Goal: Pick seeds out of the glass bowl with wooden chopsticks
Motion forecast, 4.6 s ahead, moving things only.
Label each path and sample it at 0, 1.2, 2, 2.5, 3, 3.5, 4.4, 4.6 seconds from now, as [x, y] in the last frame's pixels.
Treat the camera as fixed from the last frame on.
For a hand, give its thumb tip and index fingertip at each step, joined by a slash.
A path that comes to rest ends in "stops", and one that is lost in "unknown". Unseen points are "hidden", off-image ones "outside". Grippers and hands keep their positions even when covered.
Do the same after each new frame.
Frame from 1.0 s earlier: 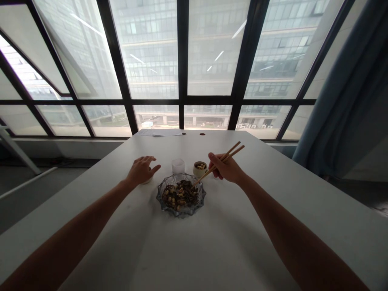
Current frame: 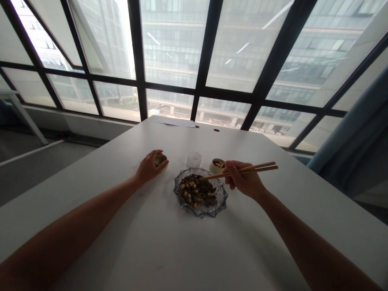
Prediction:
pair of wooden chopsticks: [239, 171] [234, 178] [232, 214] [206, 190] [190, 174] [194, 184] [225, 174] [226, 174]
small green ceramic cup: [161, 162] [160, 162] [163, 168] stops
left hand: [167, 161]/[163, 153] [167, 161]/[162, 152] [169, 176]/[165, 157] [170, 179]/[167, 159] [170, 180]/[167, 158] [171, 179]/[166, 159] [169, 175]/[162, 159] [169, 175]/[162, 159]
right hand: [226, 161]/[225, 175] [224, 167]/[222, 180] [215, 208]/[220, 212] unknown

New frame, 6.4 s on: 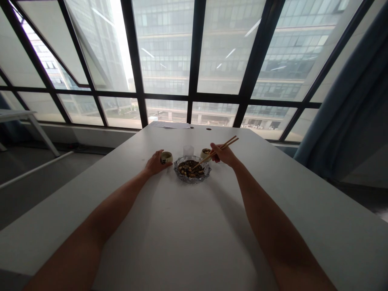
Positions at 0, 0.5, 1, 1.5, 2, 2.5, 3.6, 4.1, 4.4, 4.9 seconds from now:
pair of wooden chopsticks: [217, 150] [214, 152] [214, 151] [213, 152] [216, 151] [219, 151] [221, 150] [223, 148] stops
left hand: [170, 163]/[164, 151] [170, 161]/[163, 150] [170, 161]/[163, 150] [170, 161]/[164, 151] [170, 161]/[164, 151] [170, 161]/[163, 150] [168, 158]/[161, 148] [190, 152]/[185, 141] [194, 153]/[187, 143] [194, 155]/[188, 145]
right hand: [209, 141]/[211, 154] [203, 147]/[208, 155] [204, 147]/[208, 155] [203, 149]/[208, 156] [207, 142]/[209, 153] [211, 142]/[213, 153] [220, 138]/[218, 151] [219, 136]/[217, 149] [221, 136]/[219, 149] [221, 136]/[221, 148]

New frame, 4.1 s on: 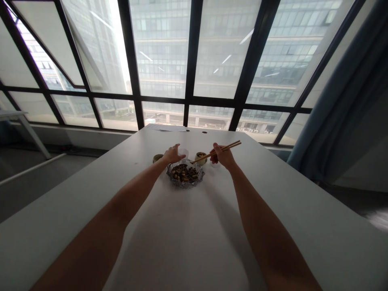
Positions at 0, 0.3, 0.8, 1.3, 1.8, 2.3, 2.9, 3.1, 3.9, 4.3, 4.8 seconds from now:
pair of wooden chopsticks: [216, 152] [218, 151] [219, 152] [223, 149] [216, 149] [209, 156] [206, 157] [205, 156] [205, 157] [208, 152] [211, 150]
left hand: [185, 156]/[179, 144] [188, 156]/[182, 146] [189, 158]/[183, 148] [184, 157]/[188, 142] [188, 160]/[188, 145] [184, 158]/[180, 148] [163, 161]/[156, 152] [164, 163]/[155, 154] [163, 163]/[156, 154] [163, 164]/[156, 155] [164, 167]/[159, 155]
right hand: [212, 140]/[211, 153] [214, 140]/[213, 153] [214, 140]/[214, 152] [226, 138]/[221, 147] [212, 140]/[209, 150] [198, 151]/[204, 160] [195, 152]/[201, 160] [195, 151]/[201, 160] [195, 151]/[200, 161] [206, 141]/[204, 153] [210, 140]/[207, 151]

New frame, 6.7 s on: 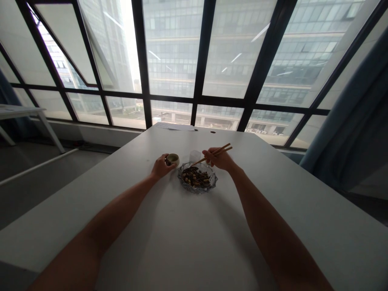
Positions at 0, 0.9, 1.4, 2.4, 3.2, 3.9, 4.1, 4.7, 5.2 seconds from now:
pair of wooden chopsticks: [212, 155] [212, 163] [218, 156] [232, 148] [216, 160] [217, 159] [218, 157] stops
left hand: [175, 164]/[170, 155] [175, 164]/[170, 155] [175, 164]/[169, 155] [175, 164]/[169, 155] [181, 169]/[182, 158] [177, 162]/[177, 157] [176, 162]/[172, 154] stops
right hand: [202, 151]/[207, 159] [200, 164]/[208, 168] [206, 149]/[211, 159] [226, 139]/[226, 150] [206, 159]/[214, 163] [208, 158]/[215, 161] [208, 156]/[215, 159] stops

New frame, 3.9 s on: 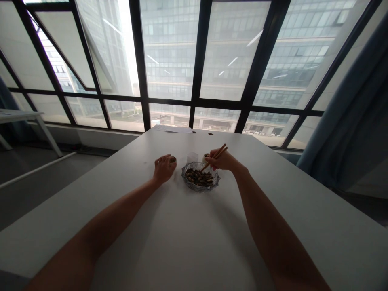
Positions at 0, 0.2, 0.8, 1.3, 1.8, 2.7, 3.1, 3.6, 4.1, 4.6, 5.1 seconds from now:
pair of wooden chopsticks: [213, 160] [214, 158] [214, 159] [215, 157] [214, 157] [238, 143] [243, 142] [234, 151] [238, 148] [261, 140] [259, 144]
left hand: [174, 164]/[174, 159] [173, 164]/[169, 157] [174, 166]/[167, 156] [174, 166]/[168, 157] [173, 166]/[167, 156] [173, 165]/[167, 156] [174, 165]/[168, 156] [195, 157]/[189, 147] [196, 160]/[197, 145] [215, 159]/[212, 148] [225, 166]/[230, 149]
right hand: [204, 160]/[211, 162] [204, 157]/[212, 160] [202, 158]/[211, 162] [203, 156]/[211, 161] [202, 157]/[210, 162] [230, 136]/[232, 144] [234, 135]/[234, 144] [223, 147]/[231, 153] [226, 144]/[232, 152] [249, 133]/[253, 141] [248, 138]/[255, 144]

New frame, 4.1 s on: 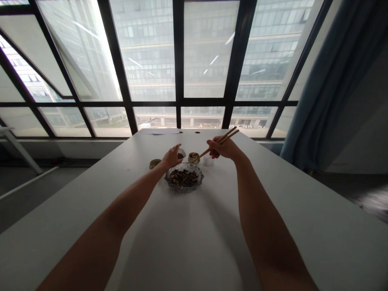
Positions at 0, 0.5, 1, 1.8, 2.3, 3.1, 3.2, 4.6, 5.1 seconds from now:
pair of wooden chopsticks: [215, 145] [236, 134] [235, 138] [227, 139] [199, 157] [202, 154] [201, 154] [203, 152] [208, 145]
left hand: [181, 160]/[180, 145] [199, 158]/[196, 146] [210, 163]/[213, 146] [205, 166]/[206, 149] [157, 160]/[155, 155] [161, 170]/[153, 159] stops
right hand: [204, 142]/[211, 149] [224, 129]/[229, 136] [225, 134]/[232, 139] [219, 132]/[223, 141] [188, 158]/[197, 161] [191, 151]/[199, 158] [190, 152]/[199, 158] [193, 146]/[199, 154] [205, 135]/[207, 144]

